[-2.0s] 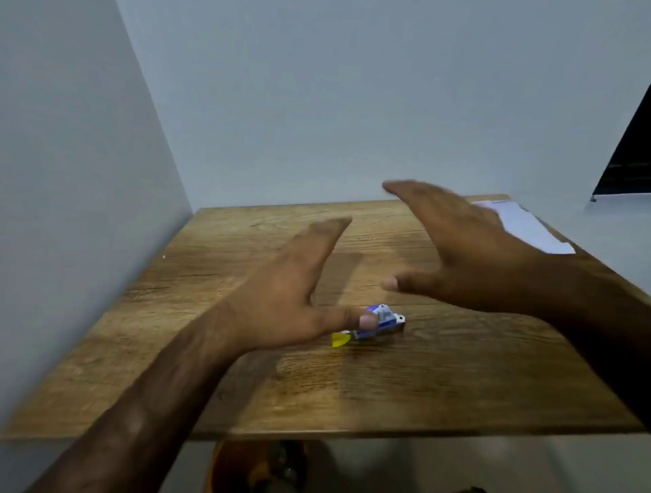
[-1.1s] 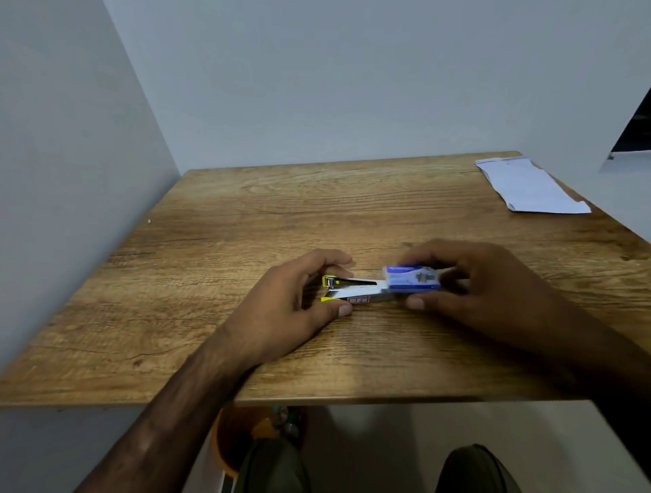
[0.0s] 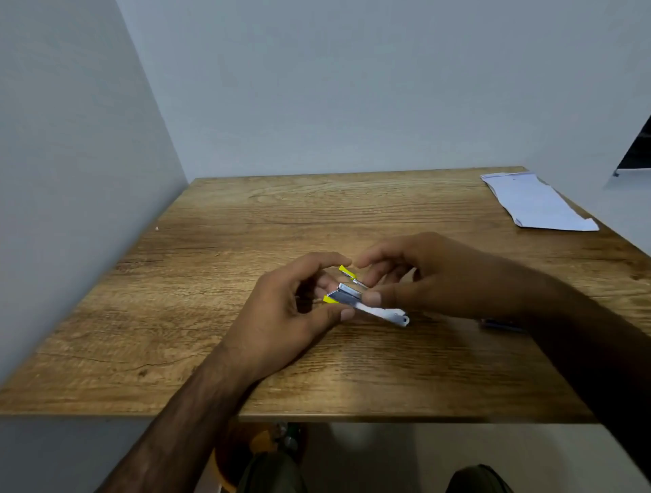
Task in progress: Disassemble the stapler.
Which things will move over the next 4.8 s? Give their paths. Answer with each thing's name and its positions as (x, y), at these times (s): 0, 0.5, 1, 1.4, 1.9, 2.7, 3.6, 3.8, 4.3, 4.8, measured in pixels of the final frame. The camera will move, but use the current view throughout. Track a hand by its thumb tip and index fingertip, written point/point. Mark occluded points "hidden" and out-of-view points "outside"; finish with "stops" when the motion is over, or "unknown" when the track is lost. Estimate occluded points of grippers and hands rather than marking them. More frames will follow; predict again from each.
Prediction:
metal stapler with yellow tips: (362, 300) (365, 265) (383, 264) (387, 265) (374, 249) (392, 246) (415, 238) (414, 241) (384, 253) (404, 234)
left hand: (351, 315)/(350, 266) (365, 258)/(372, 239) (378, 255)/(394, 235) (369, 241)/(376, 231) (317, 227)/(322, 217) (389, 259)/(391, 231) (410, 245)/(399, 244) (403, 230)/(387, 233) (370, 248)/(383, 251) (378, 241)/(386, 262)
right hand: (367, 298)/(354, 269) (359, 285)/(364, 256) (380, 267)/(378, 255) (396, 255)/(396, 249) (420, 239)/(410, 221) (412, 248)/(401, 233) (416, 247)/(412, 231) (416, 246)/(413, 230) (422, 244)/(416, 226) (422, 230)/(423, 206)

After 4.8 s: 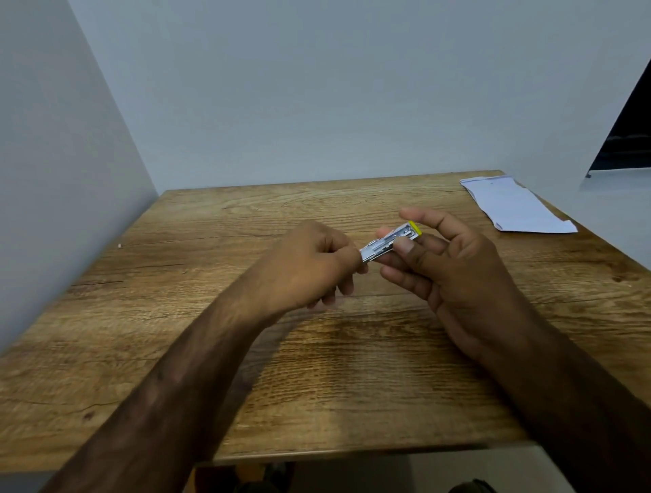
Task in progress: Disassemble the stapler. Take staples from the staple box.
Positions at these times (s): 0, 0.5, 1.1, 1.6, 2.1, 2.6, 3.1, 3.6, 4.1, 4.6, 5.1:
metal stapler with yellow tips: (376, 247) (386, 231) (387, 237) (388, 237) (391, 242) (381, 250) (375, 298) (375, 304) (362, 301) (309, 309) (309, 309)
small blue staple box: (516, 327) (516, 327) (516, 327) (516, 327) (516, 327) (516, 327) (516, 327) (516, 327) (516, 327) (516, 327) (493, 325)
left hand: (354, 252)/(364, 274) (382, 226)/(366, 234) (372, 247)/(372, 204) (364, 259)/(376, 207) (361, 258)/(394, 202) (367, 249)/(369, 260) (366, 281)/(357, 305) (362, 296)/(363, 307) (359, 295)/(357, 305) (420, 274)/(411, 260) (491, 330)/(477, 304)
right hand: (400, 240)/(400, 214) (396, 241)/(371, 249) (396, 253)/(369, 243) (394, 251)/(372, 241) (398, 264)/(369, 246) (390, 299)/(359, 271) (468, 285)/(447, 272) (578, 332)/(558, 308) (588, 338)/(557, 307) (575, 336)/(540, 300) (497, 339)/(485, 303)

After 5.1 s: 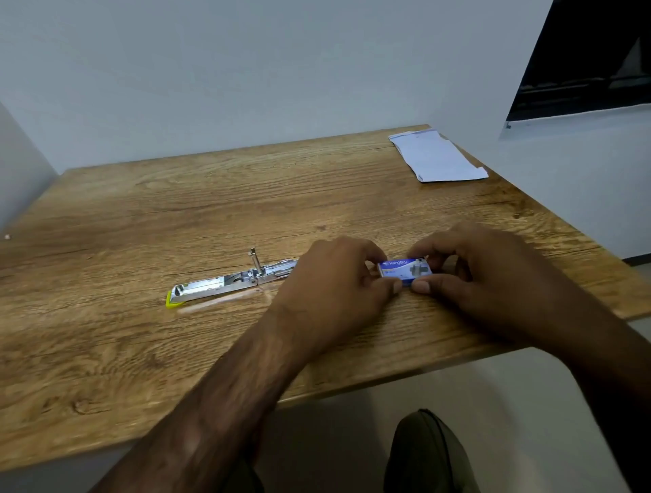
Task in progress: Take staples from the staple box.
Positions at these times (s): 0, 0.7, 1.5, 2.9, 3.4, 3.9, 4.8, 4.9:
small blue staple box: (405, 270) (405, 273) (403, 275) (403, 277) (396, 273) (387, 277) (399, 278) (402, 278)
left hand: (402, 275)/(393, 253) (396, 281)/(391, 251) (387, 287)/(384, 263) (361, 299)/(353, 277) (362, 301)/(354, 275) (363, 301)/(354, 275) (368, 293)/(360, 268) (371, 296)/(360, 262)
right hand: (410, 282)/(400, 251) (431, 287)/(423, 247) (400, 296)/(388, 254) (410, 290)/(396, 248) (357, 282)/(349, 281) (356, 279)/(345, 275) (419, 233)/(412, 242) (420, 241)/(417, 245)

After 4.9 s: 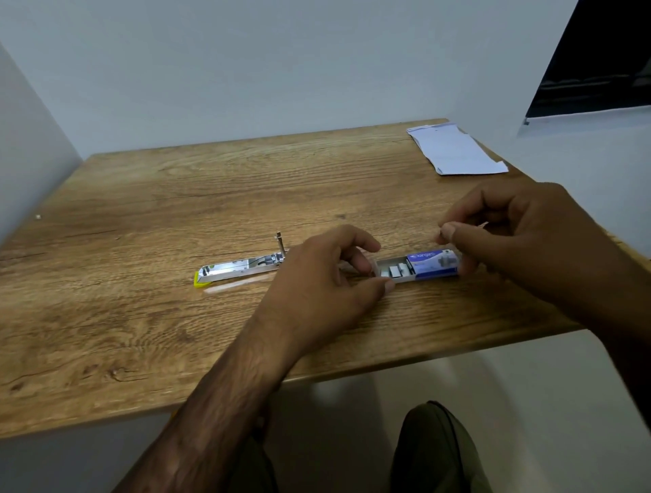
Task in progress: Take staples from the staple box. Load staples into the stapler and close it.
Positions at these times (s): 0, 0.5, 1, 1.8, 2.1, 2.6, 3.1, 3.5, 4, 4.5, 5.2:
metal stapler with yellow tips: (253, 266) (253, 266) (253, 266) (253, 266) (253, 266) (290, 257) (282, 257) (283, 256) (283, 256) (297, 254) (301, 253)
small blue staple box: (424, 265) (427, 265) (418, 267) (415, 267) (405, 277) stops
short strip of staples: (440, 232) (439, 245) (426, 250) (417, 250) (390, 235) (303, 239) (298, 248) (299, 248) (294, 251) (303, 250) (329, 247)
left hand: (394, 282)/(384, 248) (396, 276)/(398, 249) (399, 279)/(396, 263) (402, 283)/(398, 256) (340, 275)/(342, 262) (285, 269)/(276, 231) (294, 257)/(287, 249) stops
right hand: (445, 229)/(442, 233) (441, 248)/(440, 242) (427, 254)/(426, 248) (420, 253)/(414, 245) (398, 231)/(377, 224) (305, 240)/(303, 236) (303, 241)/(298, 243) (303, 240)/(299, 242) (303, 243)/(293, 245) (338, 238)/(291, 242) (367, 229)/(325, 242)

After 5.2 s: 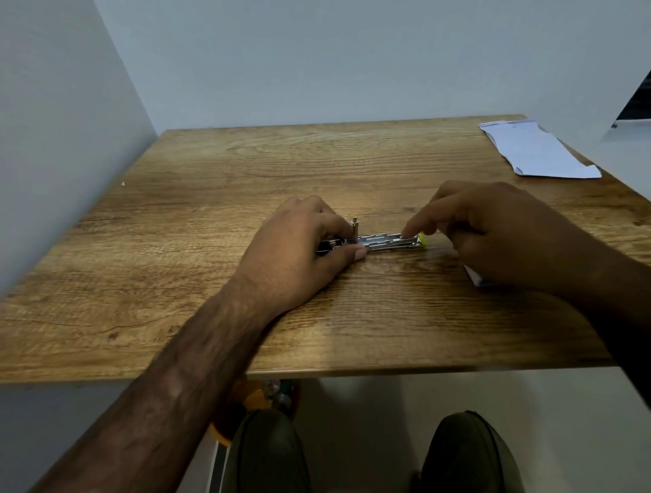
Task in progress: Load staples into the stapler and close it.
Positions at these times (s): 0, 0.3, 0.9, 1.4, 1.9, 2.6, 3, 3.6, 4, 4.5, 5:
metal stapler with yellow tips: (368, 243) (370, 242) (381, 242) (389, 242) (392, 242) (345, 248) (349, 245) (370, 223) (375, 220) (376, 219) (360, 209)
left hand: (368, 245)/(360, 234) (368, 244)/(360, 233) (372, 228)/(376, 216) (385, 233)/(390, 232) (390, 233)/(390, 233) (341, 270)/(325, 239) (325, 242)/(324, 236) (367, 208)/(365, 210) (379, 206)/(383, 204) (384, 206)/(387, 213) (378, 216)/(382, 218)
right hand: (445, 225)/(401, 233) (429, 232)/(406, 221) (406, 245)/(397, 236) (404, 243)/(397, 238) (403, 242)/(396, 237) (406, 243)/(399, 238) (404, 228)/(400, 223) (403, 210)/(394, 166) (395, 197)/(387, 154) (392, 198)/(381, 157) (396, 217)/(389, 182)

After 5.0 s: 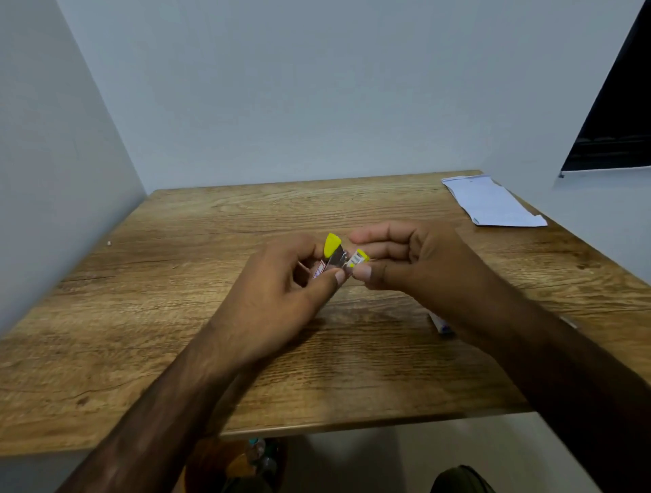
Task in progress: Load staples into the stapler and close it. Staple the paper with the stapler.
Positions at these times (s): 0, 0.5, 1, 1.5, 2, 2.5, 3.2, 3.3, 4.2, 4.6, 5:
metal stapler with yellow tips: (335, 260) (322, 290) (333, 315) (323, 317) stops
white sheet of paper: (490, 202) (490, 202) (490, 202) (490, 202) (490, 202) (476, 204) (347, 231) (338, 235) (335, 231) stops
left hand: (344, 271)/(347, 273) (325, 289)/(329, 291) (338, 301)/(349, 314) (466, 236)/(461, 201) (497, 230)/(486, 221) (469, 231)/(464, 230) (336, 266)/(335, 261) (329, 271)/(327, 266) (325, 256)/(330, 244) (329, 262)/(338, 254) (332, 260)/(340, 254)
right hand: (361, 271)/(354, 240) (461, 240)/(452, 217) (518, 230)/(508, 204) (503, 243)/(498, 198) (511, 232)/(514, 207) (495, 232)/(483, 225) (379, 264)/(368, 253) (371, 266)/(361, 256) (364, 243)/(352, 245) (364, 245)/(354, 248) (339, 266)/(334, 253)

